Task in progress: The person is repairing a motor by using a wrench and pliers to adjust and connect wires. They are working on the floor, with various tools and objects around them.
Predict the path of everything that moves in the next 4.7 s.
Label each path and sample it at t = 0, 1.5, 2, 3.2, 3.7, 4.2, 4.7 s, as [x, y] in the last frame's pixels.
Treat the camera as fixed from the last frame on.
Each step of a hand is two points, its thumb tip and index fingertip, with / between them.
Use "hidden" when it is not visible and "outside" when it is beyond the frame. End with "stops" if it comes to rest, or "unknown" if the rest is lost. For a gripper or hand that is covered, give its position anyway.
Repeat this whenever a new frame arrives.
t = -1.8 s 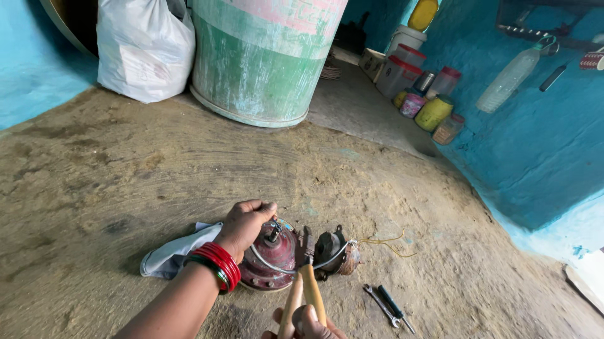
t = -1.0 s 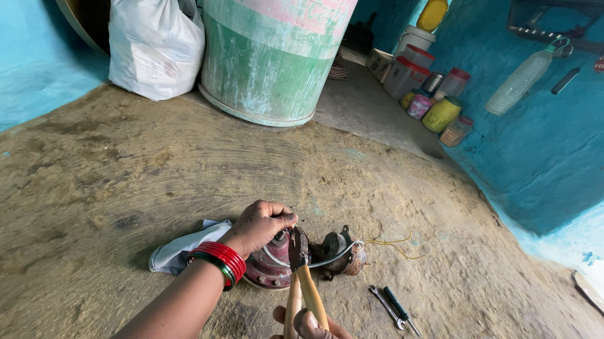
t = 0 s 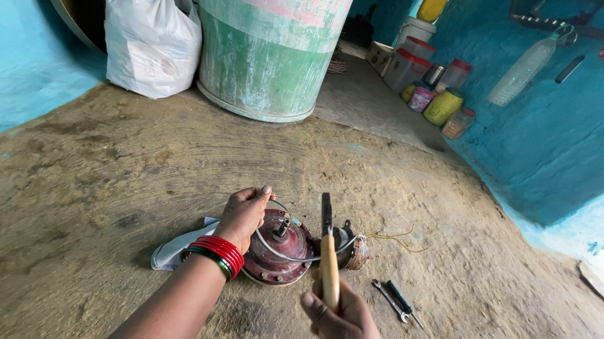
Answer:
pliers with tan handles: [327, 245] [321, 319] stops
grey electrical cable: [286, 257] [313, 282] [312, 292] [325, 234] [458, 267] [426, 246] [294, 191]
left hand: [269, 189]/[274, 201] [324, 235]/[329, 231] [329, 249]/[327, 243] [319, 184]/[324, 178] [368, 221]/[370, 216] [360, 266]/[363, 238] [357, 268]/[364, 221]
right hand: [309, 296]/[316, 281] [395, 309]/[397, 298] [395, 311]/[399, 308] [400, 250]/[392, 236] [437, 260]/[413, 258] [432, 257]/[430, 251] [412, 277]/[409, 276]

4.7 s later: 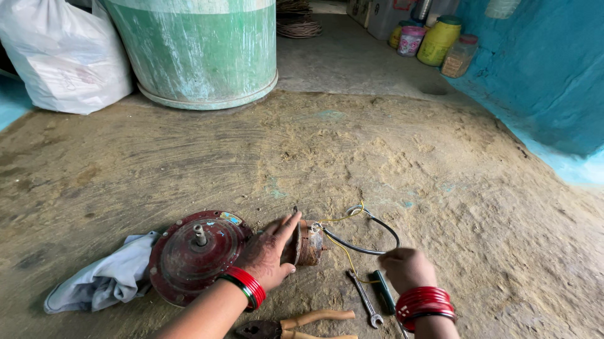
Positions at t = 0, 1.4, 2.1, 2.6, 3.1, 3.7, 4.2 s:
small rusty motor: [302, 242] [307, 230] [317, 234] [310, 235] stops
light blue-grey cloth: [106, 278] [106, 278] [106, 278] [106, 278] [106, 278] [106, 278] [123, 263]
left hand: [296, 272]/[299, 210] [319, 222]/[298, 231] [312, 241]/[287, 236] [226, 287]/[201, 251] [203, 299]/[184, 235] [152, 264]/[129, 235] [123, 274]/[104, 268]
right hand: [387, 263]/[384, 262] [314, 260]/[327, 225] [330, 259]/[346, 227] [358, 285]/[361, 270] [261, 306]/[272, 270] [243, 308]/[249, 267] [239, 298]/[240, 263]

